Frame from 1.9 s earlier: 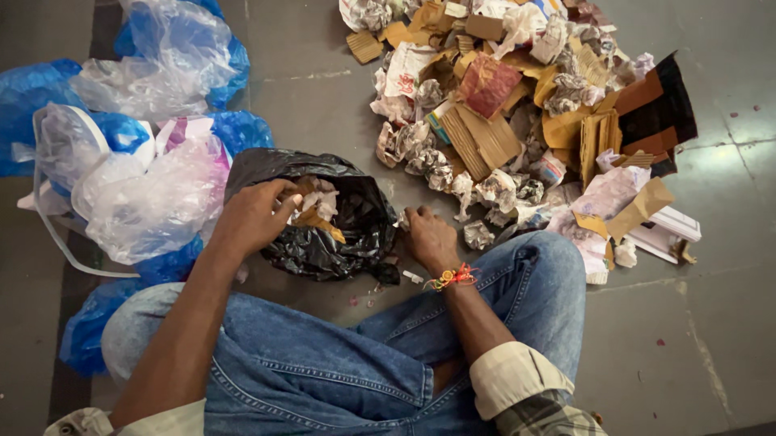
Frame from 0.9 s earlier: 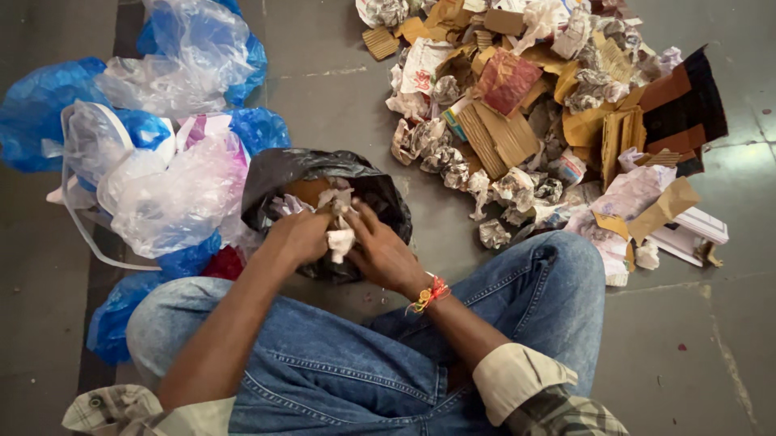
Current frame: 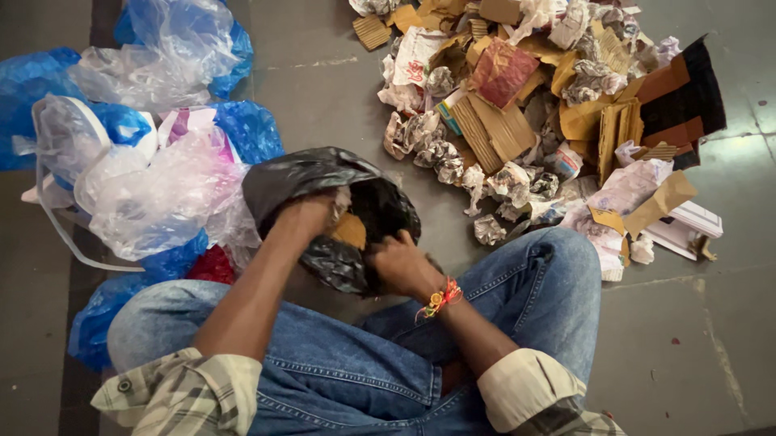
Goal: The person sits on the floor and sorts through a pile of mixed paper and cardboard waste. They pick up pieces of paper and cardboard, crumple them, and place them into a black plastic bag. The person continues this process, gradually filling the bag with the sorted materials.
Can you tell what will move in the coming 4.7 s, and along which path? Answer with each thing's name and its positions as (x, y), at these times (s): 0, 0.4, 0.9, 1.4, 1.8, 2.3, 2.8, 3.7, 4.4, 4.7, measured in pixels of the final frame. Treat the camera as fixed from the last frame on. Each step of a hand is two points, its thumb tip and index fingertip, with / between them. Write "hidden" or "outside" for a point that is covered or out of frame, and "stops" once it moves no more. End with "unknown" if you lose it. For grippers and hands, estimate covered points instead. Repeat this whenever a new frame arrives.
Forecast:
black plastic bag: (332, 218) (329, 215) (340, 190) (340, 184) (338, 188) (325, 205) (335, 211) (338, 181) stops
crumpled newspaper ball: (440, 159) (440, 159) (449, 153) (308, 201) stops
small white paper scrap: (474, 185) (474, 185) (474, 185) (474, 185) (474, 185) (474, 185) (474, 185) (474, 185) (478, 172) (450, 194)
left hand: (338, 203)/(335, 199) (332, 202)/(330, 189) (324, 137)/(296, 119) (325, 137)/(325, 145) (362, 229)/(362, 187) (331, 211)/(320, 194) (338, 186)/(320, 193) (324, 130)/(314, 113) (297, 161)/(273, 144) (299, 158)/(272, 136)
right hand: (383, 271)/(378, 265) (411, 223)/(396, 210) (446, 174)/(454, 157) (365, 228)/(366, 213) (401, 195)/(403, 187) (392, 248)/(391, 249) (451, 191)/(442, 178) (423, 227)/(428, 204) (466, 201)/(480, 177) (450, 202)/(456, 196)

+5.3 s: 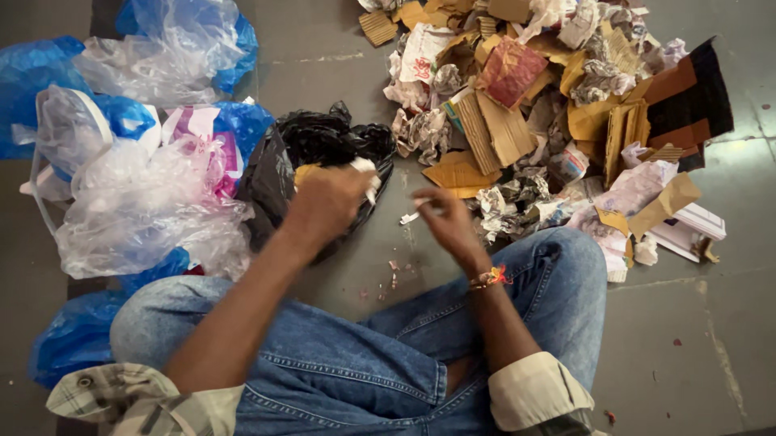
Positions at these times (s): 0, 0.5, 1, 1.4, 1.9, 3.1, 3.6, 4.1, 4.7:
black plastic bag: (318, 179) (318, 179) (318, 179) (318, 179) (318, 179) (318, 179) (318, 179) (318, 179) (347, 190)
folded corrugated cardboard: (493, 130) (493, 130) (493, 130) (493, 130) (493, 130) (484, 119) (445, 126) (371, 179) (331, 177)
small white paper scrap: (365, 173) (309, 160) (318, 179) (350, 158) (350, 158) (350, 158) hidden hidden hidden
crumpled printed paper: (493, 206) (484, 201) (437, 180) (389, 203) (328, 158) (339, 175) hidden hidden hidden
left hand: (361, 188)/(371, 176) (321, 188)/(317, 168) (326, 183)/(314, 164) (378, 219)/(387, 182) (313, 175)/(307, 160) (341, 200)/(325, 194) (365, 176)/(352, 146) (354, 186)/(341, 140) (303, 177)/(294, 171)
right hand: (418, 202)/(416, 193) (479, 201)/(477, 189) (437, 183)/(452, 161) (393, 211)/(391, 201) (367, 239)/(370, 200) (481, 152)/(516, 116) (471, 160)/(469, 160) (366, 241)/(366, 209) (400, 226)/(399, 216)

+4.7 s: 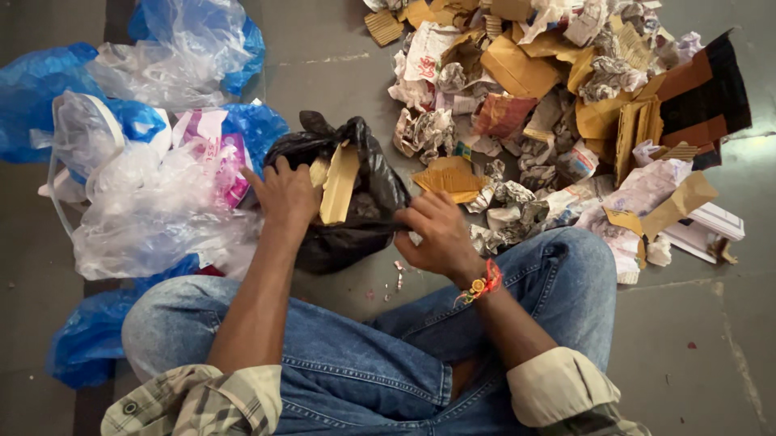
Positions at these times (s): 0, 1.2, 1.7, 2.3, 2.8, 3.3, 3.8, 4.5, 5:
black plastic bag: (335, 196) (349, 203) (339, 193) (352, 199) (348, 209) (358, 214) (336, 195) (374, 187) (371, 182)
folded corrugated cardboard: (336, 182) (361, 203) (358, 188) (368, 192) (357, 199) (354, 198) (351, 201) (359, 194) (363, 182)
left hand: (310, 183)/(302, 177) (326, 182)/(317, 195) (311, 168)/(303, 188) (341, 173)/(339, 147) (368, 231)/(361, 203) (352, 184)/(339, 170) (320, 186)/(317, 144) (351, 229)/(355, 219) (354, 182)/(352, 164)
right hand: (402, 229)/(400, 219) (362, 252)/(357, 237) (376, 231)/(367, 220) (390, 236)/(381, 224) (404, 223)/(409, 220) (421, 193)/(427, 188) (380, 240)/(390, 231) (396, 149)/(408, 131) (379, 228)/(372, 204)

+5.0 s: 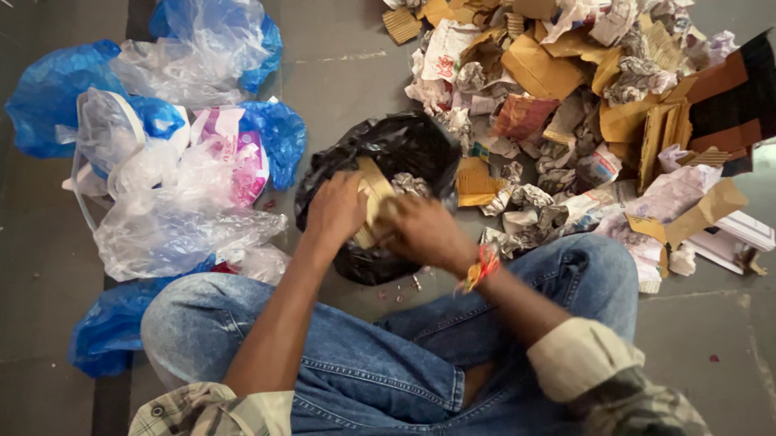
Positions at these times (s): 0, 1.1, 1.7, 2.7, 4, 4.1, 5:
black plastic bag: (381, 194) (362, 200) (354, 201) stops
folded corrugated cardboard: (373, 197) (350, 192) (326, 187) stops
orange-brown cardboard piece: (477, 182) (504, 146) (355, 181) (369, 200) (386, 208) stops
dark red card: (524, 116) (524, 116) (524, 116) hidden (510, 158) (490, 162) (344, 186)
small white and teal carton: hidden (462, 167) (462, 167) (462, 167) (485, 144) (463, 148) (372, 203)
crumpled newspaper wad: (452, 126) (452, 126) (452, 126) (501, 123) (499, 115) stops
left hand: (364, 194)/(362, 175) (372, 224)/(374, 217) (341, 172)/(344, 150) (342, 210)/(340, 210) (379, 188)/(375, 171) (394, 189)/(387, 169) (365, 212)/(350, 174)
right hand: (388, 240)/(381, 216) (502, 165)/(524, 141) (433, 171)/(430, 151) (480, 143)/(514, 118) (494, 152)/(495, 143) (475, 161)/(477, 146) (451, 170)/(450, 160)

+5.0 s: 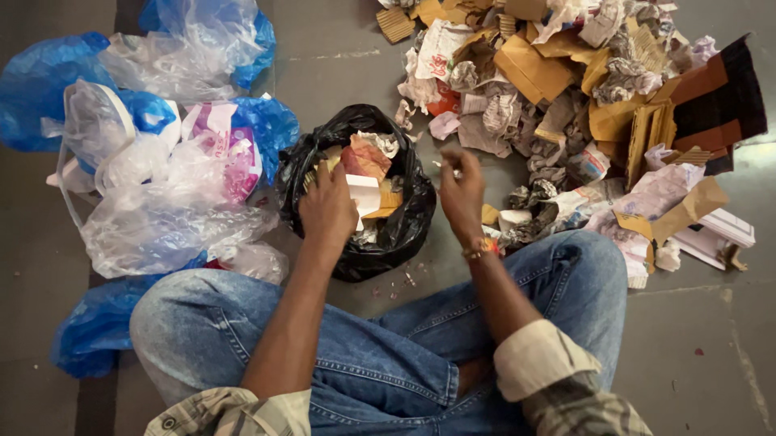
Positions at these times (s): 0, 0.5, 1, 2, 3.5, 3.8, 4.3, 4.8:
black plastic bag: (359, 191) (359, 191) (359, 191) (359, 191) (330, 198) (358, 205) stops
small white and teal carton: (361, 194) (361, 194) (360, 199) hidden (348, 212) (348, 212) hidden hidden
crumpled grey paper ball: (475, 237) (475, 237) (475, 237) (374, 183) (360, 168) (360, 168) hidden hidden
left hand: (355, 203)/(339, 164) (357, 204)/(344, 164) (355, 208)/(343, 181) (380, 196)/(373, 165) (295, 151)/(285, 143) (339, 167)/(328, 151) (359, 192)/(340, 182) (372, 184)/(359, 165)
right hand: (442, 162)/(441, 152) (405, 146)/(396, 130) (432, 182)/(430, 153) (445, 212)/(445, 193) (459, 201)/(470, 178) (444, 217)/(448, 205) (433, 205)/(426, 189) (447, 187)/(452, 180)

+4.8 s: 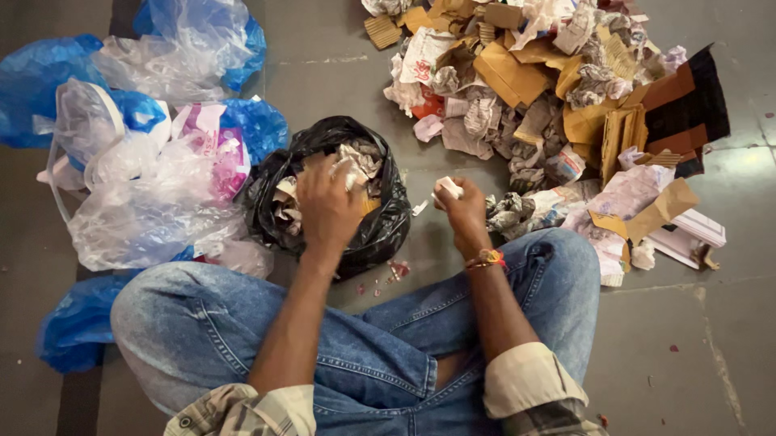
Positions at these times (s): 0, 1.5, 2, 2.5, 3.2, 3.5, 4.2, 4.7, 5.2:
crumpled dark newsprint: (508, 214) (508, 214) (497, 214) (484, 173) (360, 156) (343, 167) stops
white printed paper sheet: (554, 206) (554, 206) (554, 206) (554, 206) (554, 206) (538, 199) (505, 186) (424, 202) (398, 200)
left hand: (363, 184)/(351, 167) (364, 183)/(357, 164) (381, 210)/(382, 190) (371, 196)/(358, 178) (360, 184)/(365, 166) (364, 202)/(353, 182) (373, 175)/(355, 150) (427, 216)/(419, 190) (399, 200)/(396, 182)
right hand: (435, 189)/(440, 183) (443, 180)/(453, 169) (465, 221)/(473, 195) (472, 181)/(484, 165) (445, 182)/(439, 176) (526, 160)/(526, 154) (488, 192)/(491, 181) (412, 215)/(417, 195) (414, 221)/(417, 195)

